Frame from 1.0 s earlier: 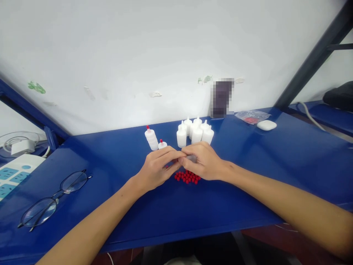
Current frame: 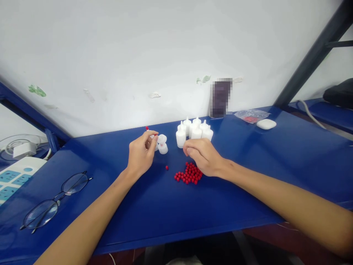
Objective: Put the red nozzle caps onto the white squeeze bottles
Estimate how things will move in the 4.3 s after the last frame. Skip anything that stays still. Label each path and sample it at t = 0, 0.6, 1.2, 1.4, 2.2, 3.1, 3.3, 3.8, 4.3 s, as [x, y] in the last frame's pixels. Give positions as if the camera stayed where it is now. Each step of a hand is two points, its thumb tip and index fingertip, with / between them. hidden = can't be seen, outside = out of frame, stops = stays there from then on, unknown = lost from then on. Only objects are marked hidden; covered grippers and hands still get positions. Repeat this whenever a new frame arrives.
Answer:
small red cap: [167, 168] [167, 168] [167, 168] [167, 168] [167, 168] [173, 157] [179, 160] hidden hidden
left hand: [157, 137]/[158, 136] [179, 156]/[177, 152] [181, 162]/[184, 160] [182, 160]/[186, 158] [156, 134]/[154, 134] [175, 160]/[172, 161] [178, 163]/[181, 158] [183, 165]/[190, 162] [157, 133]/[153, 133]
right hand: [187, 148]/[190, 159] [182, 153]/[181, 156] [177, 163]/[186, 170] [181, 160]/[189, 168] [192, 147]/[186, 145] [185, 155]/[195, 164] [179, 162]/[191, 169] [184, 165]/[195, 171] [202, 121]/[199, 125]

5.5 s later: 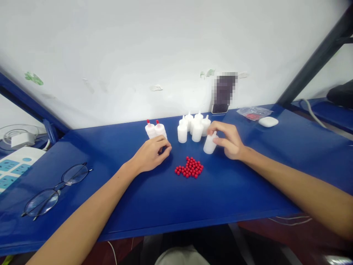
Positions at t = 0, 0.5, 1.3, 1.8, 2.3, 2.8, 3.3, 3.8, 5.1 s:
stack of white plastic nozzles: [210, 144] [200, 149] [203, 141] [196, 139] [193, 140] [194, 140] [194, 141] hidden hidden
left hand: [170, 148]/[169, 152] [177, 161]/[179, 162] [187, 178]/[175, 170] [186, 177]/[174, 172] [178, 174]/[171, 173] [180, 172]/[171, 173] [181, 171]/[169, 173] [177, 155]/[165, 164] [171, 149]/[160, 159]
right hand: [213, 138]/[212, 138] [197, 150]/[193, 147] [201, 148]/[192, 145] [191, 143]/[192, 149] [188, 141]/[192, 151] [188, 141]/[194, 151] [189, 141]/[194, 152] [188, 145]/[192, 156] [183, 152]/[185, 150]

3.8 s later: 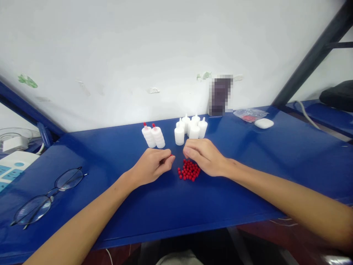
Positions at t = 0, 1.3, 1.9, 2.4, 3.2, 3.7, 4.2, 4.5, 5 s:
stack of white plastic nozzles: hidden hidden [192, 146] [194, 156] [192, 173] [191, 159] [191, 147] [197, 154] [186, 166]
white nozzle with red tip: hidden [173, 154] [146, 153] [146, 154] [146, 154] [146, 154] hidden hidden hidden
white nozzle with red tip: hidden hidden hidden hidden hidden [148, 139] [145, 151] stops
left hand: [173, 158]/[161, 167] [167, 153]/[156, 163] [145, 149]/[132, 154] [180, 163]/[170, 171] [191, 176]/[175, 178] [149, 137]/[133, 150] [147, 144]/[128, 149] [159, 146]/[144, 157] [188, 172]/[170, 172]
right hand: [184, 148]/[189, 159] [179, 155]/[182, 153] [189, 149]/[185, 147] [190, 157]/[191, 161] [183, 178]/[198, 175] [187, 151]/[189, 160] [188, 147]/[185, 153] [194, 150]/[196, 161] [184, 171]/[182, 175]

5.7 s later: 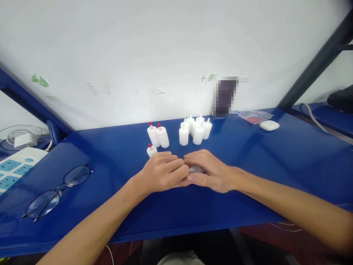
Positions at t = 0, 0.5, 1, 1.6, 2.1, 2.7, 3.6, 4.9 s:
stack of white plastic nozzles: [195, 169] [197, 172] [193, 168] [197, 153] [190, 157] [191, 168] [194, 153] [191, 165]
left hand: [198, 176]/[178, 177] [198, 180]/[180, 179] [192, 172]/[176, 174] [150, 141]/[137, 149] [170, 155]/[154, 156] [197, 177]/[178, 177] [153, 132]/[142, 144] [193, 174]/[187, 170]
right hand: [184, 178]/[196, 178] [188, 180]/[202, 179] [186, 175]/[193, 174] [190, 154]/[187, 151] [185, 159]/[185, 163] [183, 175]/[191, 180] [191, 156]/[185, 153] [182, 173]/[191, 175]

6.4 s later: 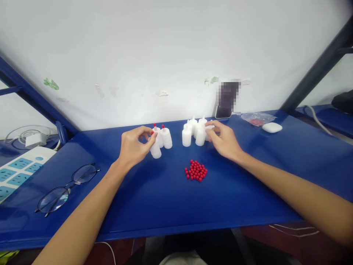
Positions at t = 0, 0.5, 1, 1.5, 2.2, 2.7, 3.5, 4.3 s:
stack of white plastic nozzles: [201, 135] [202, 143] [202, 145] [201, 147] [201, 147] [201, 148] [201, 151] [200, 164]
left hand: [156, 134]/[154, 135] [149, 133]/[146, 132] [187, 172]/[184, 163] [193, 180]/[185, 172] [195, 180]/[184, 174] [193, 179]/[182, 176] [187, 165]/[176, 172] [191, 165]/[183, 171]
right hand: [207, 130]/[205, 128] [205, 135]/[203, 134] [195, 148]/[195, 144] [194, 149]/[193, 148] [194, 150]/[193, 150] [194, 151]/[193, 151] [194, 154]/[192, 153] [190, 169]/[202, 168]

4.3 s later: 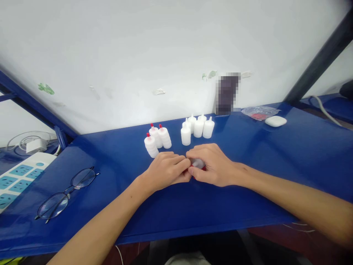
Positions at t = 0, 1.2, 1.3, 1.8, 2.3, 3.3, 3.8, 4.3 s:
stack of white plastic nozzles: [198, 164] [203, 145] [203, 146] [195, 166] hidden hidden hidden hidden
left hand: [190, 165]/[182, 172] [179, 155]/[166, 164] [179, 154]/[165, 164] [196, 168]/[184, 174] [198, 167]/[187, 173] [185, 149]/[172, 160] [200, 170]/[187, 173] [195, 163]/[186, 167]
right hand: [189, 169]/[202, 168] [193, 145]/[196, 151] [193, 145]/[196, 152] [186, 172]/[196, 174] [192, 171]/[204, 175] [193, 151]/[197, 156] [189, 173]/[189, 167] [191, 165]/[186, 158]

